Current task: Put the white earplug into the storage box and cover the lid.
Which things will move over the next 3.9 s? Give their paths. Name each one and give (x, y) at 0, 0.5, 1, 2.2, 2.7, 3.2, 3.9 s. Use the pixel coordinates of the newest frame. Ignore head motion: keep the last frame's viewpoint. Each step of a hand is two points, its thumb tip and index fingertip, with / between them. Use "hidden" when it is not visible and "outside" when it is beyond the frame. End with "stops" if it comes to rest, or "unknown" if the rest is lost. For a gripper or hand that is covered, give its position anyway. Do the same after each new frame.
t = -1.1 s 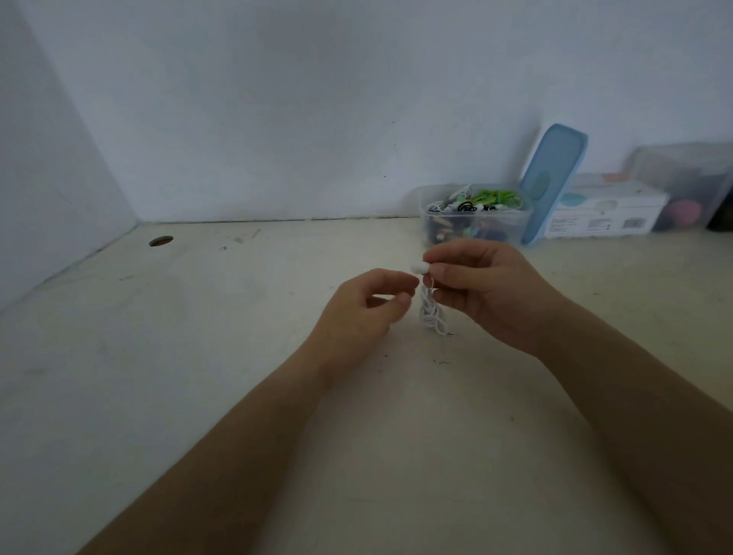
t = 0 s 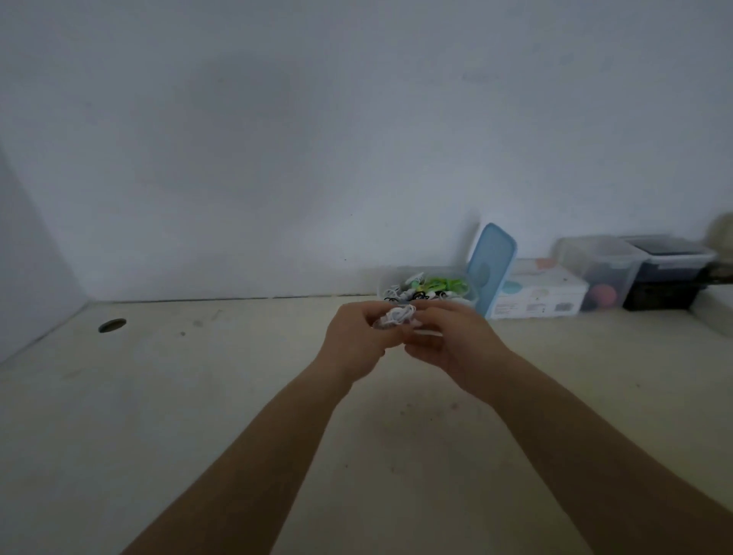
white wired earphones: (397, 316) (404, 282) (407, 286) (399, 284) hidden hidden hidden
light blue plastic lid: (489, 267) (489, 267) (489, 267) (463, 256) (424, 284) (426, 287) (431, 282)
left hand: (416, 324)/(415, 309) (409, 290)/(389, 265) (394, 283)/(392, 300) (400, 295)/(377, 272) (386, 288)/(391, 280) (400, 295)/(396, 279) (411, 303)/(403, 278)
right hand: (412, 321)/(401, 308) (437, 261)/(427, 243) (416, 287)/(417, 300) (473, 264)/(468, 261) (423, 294)/(413, 292) (460, 295)/(448, 281) (453, 317)/(453, 273)

